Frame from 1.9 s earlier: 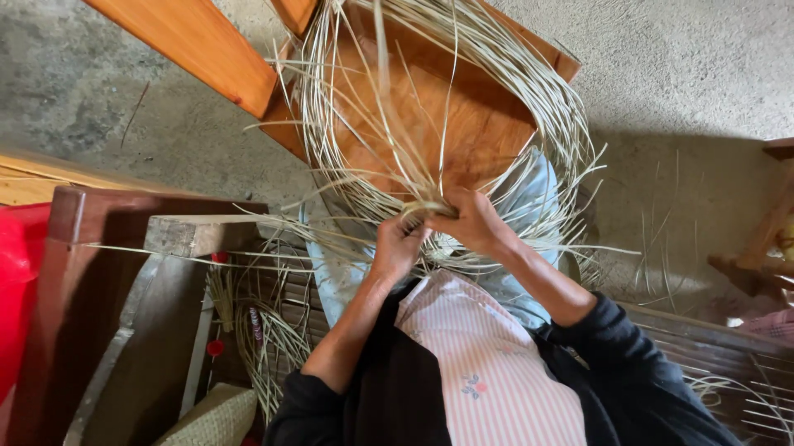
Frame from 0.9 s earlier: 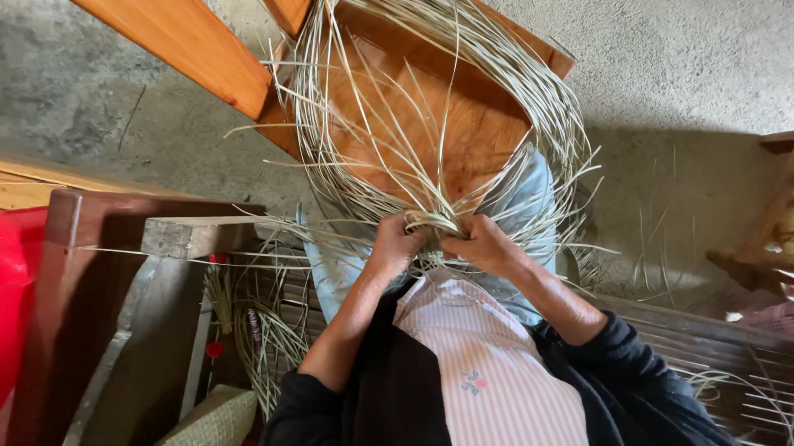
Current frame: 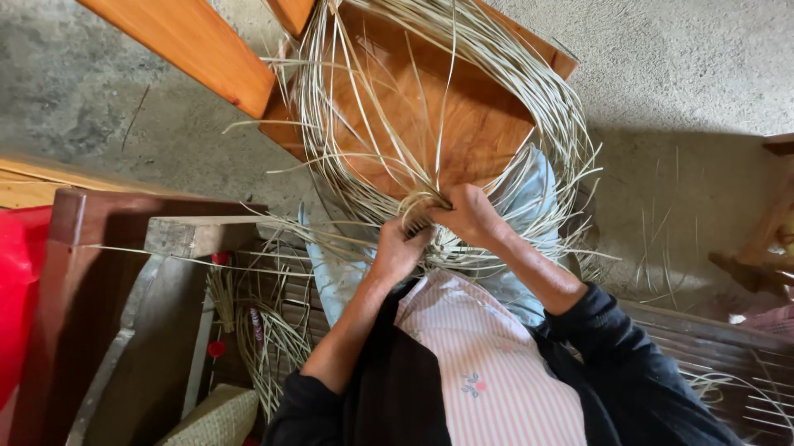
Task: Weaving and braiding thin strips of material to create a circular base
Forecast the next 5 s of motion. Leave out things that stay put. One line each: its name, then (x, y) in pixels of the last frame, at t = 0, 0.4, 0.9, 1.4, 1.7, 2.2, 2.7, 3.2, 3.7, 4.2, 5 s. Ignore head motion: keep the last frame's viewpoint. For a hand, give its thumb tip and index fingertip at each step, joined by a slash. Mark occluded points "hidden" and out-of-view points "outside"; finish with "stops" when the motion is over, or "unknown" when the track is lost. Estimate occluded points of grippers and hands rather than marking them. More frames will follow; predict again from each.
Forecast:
woven straw base with long loose strips: (422, 206) (437, 224) (440, 221) (442, 224) (437, 213) (429, 208) (436, 223) (434, 216) (424, 209) (425, 219) (444, 208)
left hand: (435, 229)/(438, 218) (442, 230)/(446, 234) (444, 230)/(444, 234) (441, 229)/(441, 227) (444, 231)/(446, 225) (438, 229)/(438, 221) (430, 229)/(438, 223) (432, 218)/(427, 213) (421, 209)/(406, 197) (305, 134)/(294, 136) (429, 318)/(429, 311)
right hand: (424, 212)/(452, 215) (442, 250)/(466, 243) (441, 246)/(460, 259) (445, 251)/(452, 254) (448, 231)/(453, 241) (438, 213)/(455, 215) (441, 249)/(463, 245) (465, 233)/(467, 233) (439, 269)/(445, 232) (439, 258)/(452, 252) (457, 250)/(462, 247)

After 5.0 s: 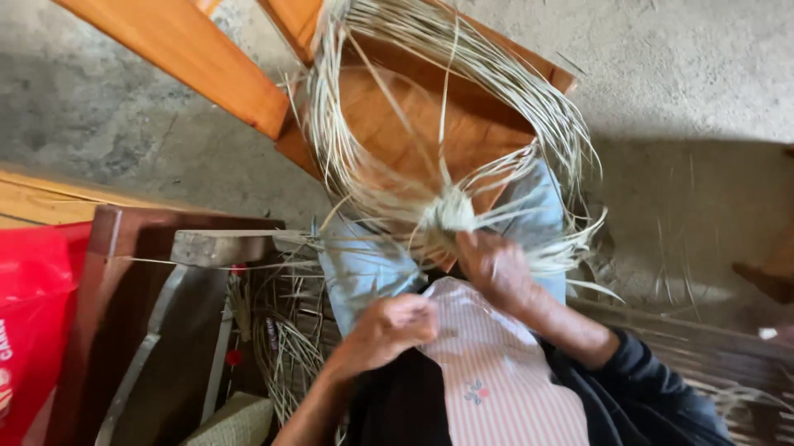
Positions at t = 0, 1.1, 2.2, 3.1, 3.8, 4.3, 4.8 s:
woven straw base with long loose strips: (447, 213) (429, 204) (434, 205) (424, 209) (428, 209) (427, 216) (438, 215)
left hand: (433, 318)/(434, 312) (367, 190)/(364, 194) (431, 214)/(411, 198) (426, 206)/(413, 191) (433, 212)/(423, 208) (431, 206)/(409, 197) (443, 212)/(423, 201)
right hand: (460, 253)/(465, 250) (436, 235)/(440, 236) (455, 215)/(463, 209) (375, 72)/(391, 18) (436, 211)/(423, 201) (420, 214)/(424, 206) (444, 221)/(456, 221)

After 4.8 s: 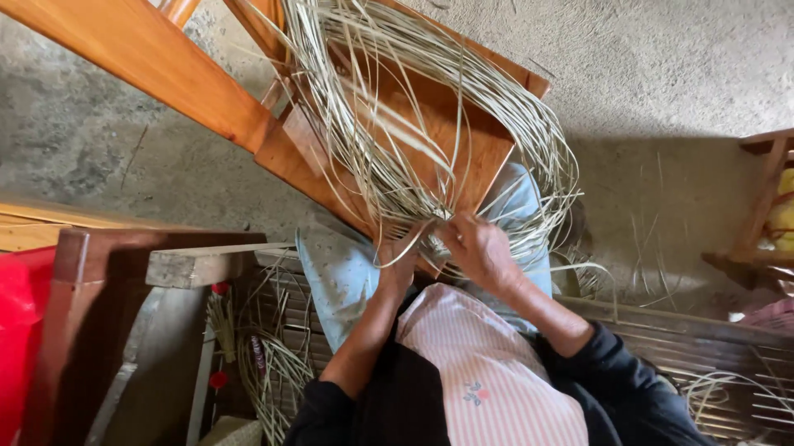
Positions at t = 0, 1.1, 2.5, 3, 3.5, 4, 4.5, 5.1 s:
left hand: (434, 225)/(413, 214) (354, 245)/(388, 268) (414, 245)/(414, 242) (418, 240)/(417, 240) (416, 238)/(414, 237) (416, 239)/(418, 239) (413, 237)/(410, 230) (413, 235)/(416, 231)
right hand: (436, 235)/(448, 234) (435, 245)/(446, 254) (439, 243)/(443, 250) (432, 279)/(424, 240) (441, 273)/(447, 271) (414, 230)/(406, 229) (405, 228)/(410, 231) (428, 248)/(419, 245)

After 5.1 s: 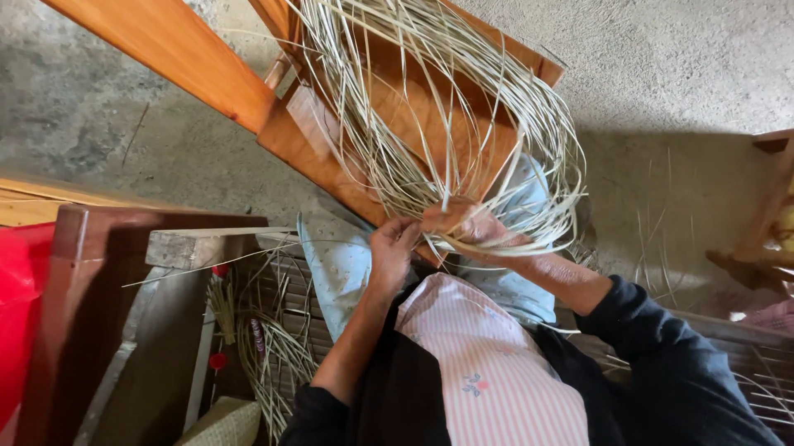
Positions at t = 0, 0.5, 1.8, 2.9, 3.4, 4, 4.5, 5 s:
right hand: (432, 238)/(422, 236) (413, 218)/(417, 219) (420, 222)/(419, 220) (426, 209)/(437, 215) (452, 219)/(452, 214) (457, 224)/(458, 221) (423, 211)/(427, 217) (424, 230)/(435, 239)

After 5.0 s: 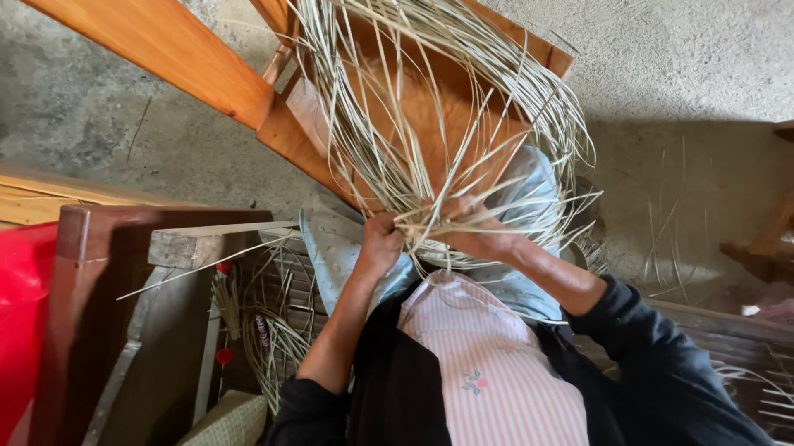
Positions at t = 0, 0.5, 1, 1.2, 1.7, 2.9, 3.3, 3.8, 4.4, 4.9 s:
left hand: (409, 228)/(412, 228) (417, 239)/(424, 230) (419, 239)/(424, 237) (417, 234)/(423, 232) (418, 215)/(420, 211) (421, 229)/(424, 222) (428, 234)/(421, 223) (403, 236)/(408, 231) (421, 235)/(415, 230) (416, 239)/(418, 223)
right hand: (423, 226)/(434, 236) (433, 224)/(433, 223) (430, 224)/(434, 221) (432, 235)/(431, 228) (423, 236)/(424, 228) (442, 245)/(427, 226) (420, 224)/(433, 228) (418, 211)/(429, 215) (419, 195)/(436, 207) (423, 189)/(420, 197)

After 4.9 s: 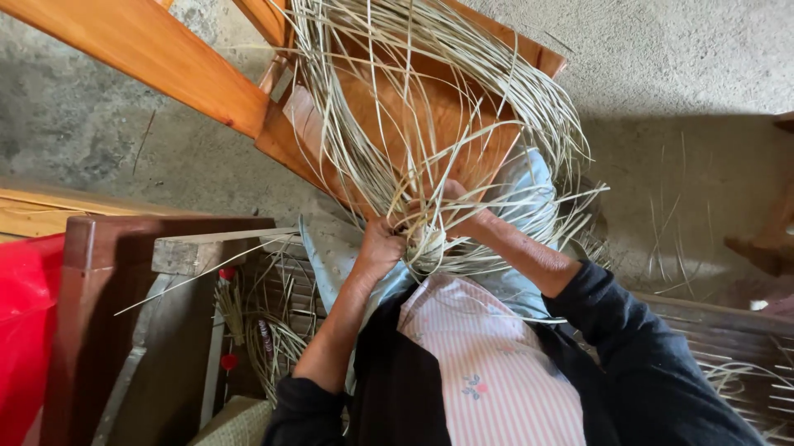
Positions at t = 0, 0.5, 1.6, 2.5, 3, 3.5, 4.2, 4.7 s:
woven straw base with long loose strips: (424, 235) (426, 222) (430, 213) (429, 227) stops
left hand: (417, 242)/(418, 226) (417, 217)/(418, 210) (416, 203)/(412, 205) (282, 146)/(273, 146) (418, 212)/(407, 234) (428, 214)/(414, 205) (424, 205)/(412, 199) (392, 219)/(387, 222)
right hand: (422, 192)/(420, 201) (407, 255)/(412, 216) (564, 250)/(542, 247) (454, 259)/(459, 263) (448, 262)/(457, 263) (426, 210)/(420, 205) (407, 208)/(410, 201) (385, 295)/(373, 280)

